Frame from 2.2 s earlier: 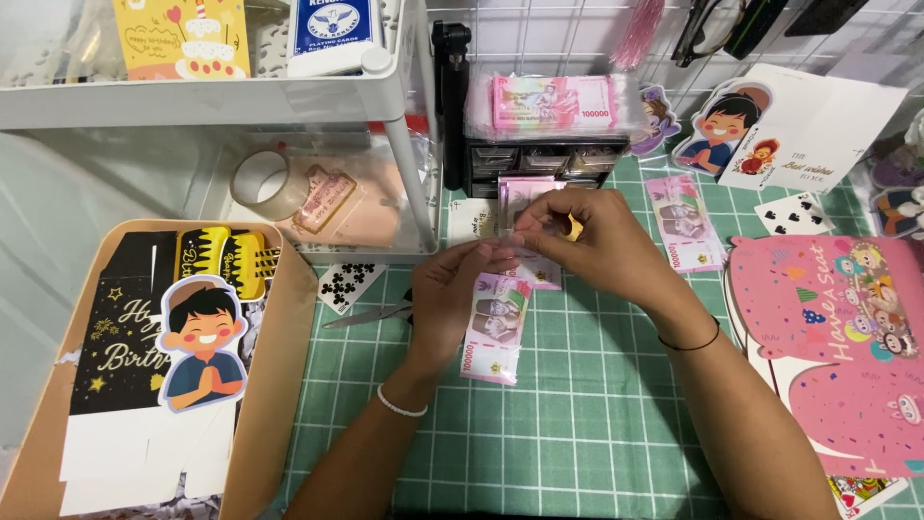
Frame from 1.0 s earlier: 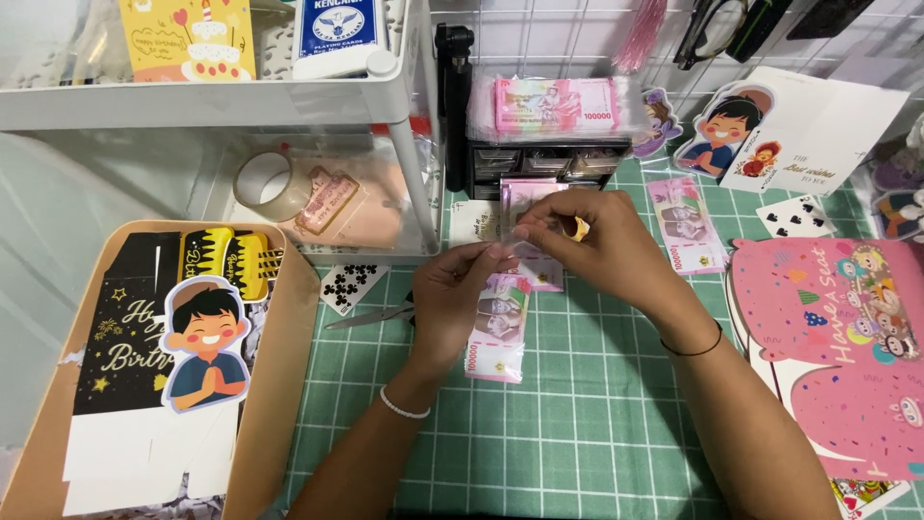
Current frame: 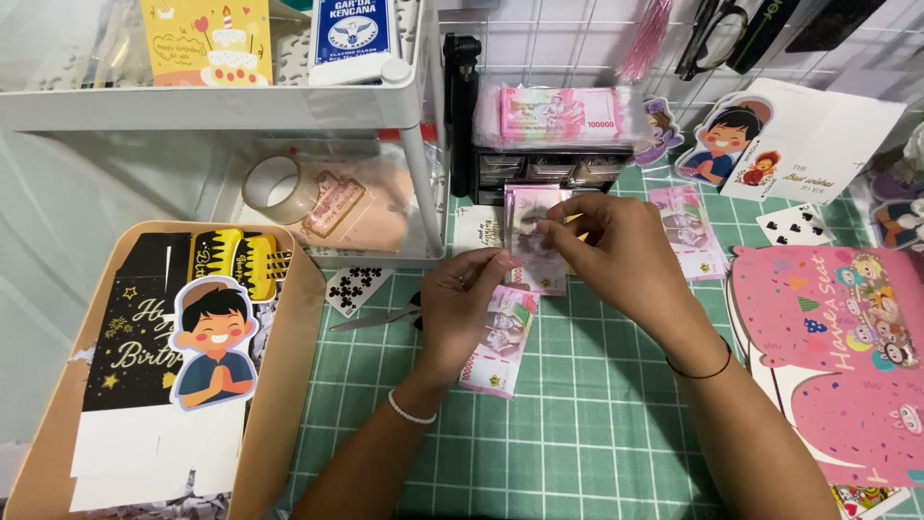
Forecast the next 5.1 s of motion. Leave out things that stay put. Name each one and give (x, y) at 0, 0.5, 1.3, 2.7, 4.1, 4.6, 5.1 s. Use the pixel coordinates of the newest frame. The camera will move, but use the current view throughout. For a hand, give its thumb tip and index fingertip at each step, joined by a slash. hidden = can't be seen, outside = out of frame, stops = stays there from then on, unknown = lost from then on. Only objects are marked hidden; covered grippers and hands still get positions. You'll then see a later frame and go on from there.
pink banknote in clear sleeve: (498, 339) (506, 328) (504, 311) (549, 321) (545, 329) stops
pink banknote in clear sleeve: (536, 240) (536, 240) (536, 240) (540, 239) (534, 216) stops
strip of clear tape: (525, 244) (515, 246) (503, 241) hidden hidden hidden hidden
left hand: (507, 253)/(510, 247) (492, 244)/(498, 236) (478, 245)/(481, 237) (500, 260)/(494, 243) (514, 257)/(509, 248) (515, 254)/(514, 239) (522, 265)/(514, 241)
right hand: (552, 229)/(549, 223) (524, 254)/(541, 223) (531, 240)/(514, 233) (562, 279)/(551, 267) (567, 283)/(564, 265) (560, 277)/(558, 267) (557, 276)/(552, 265)

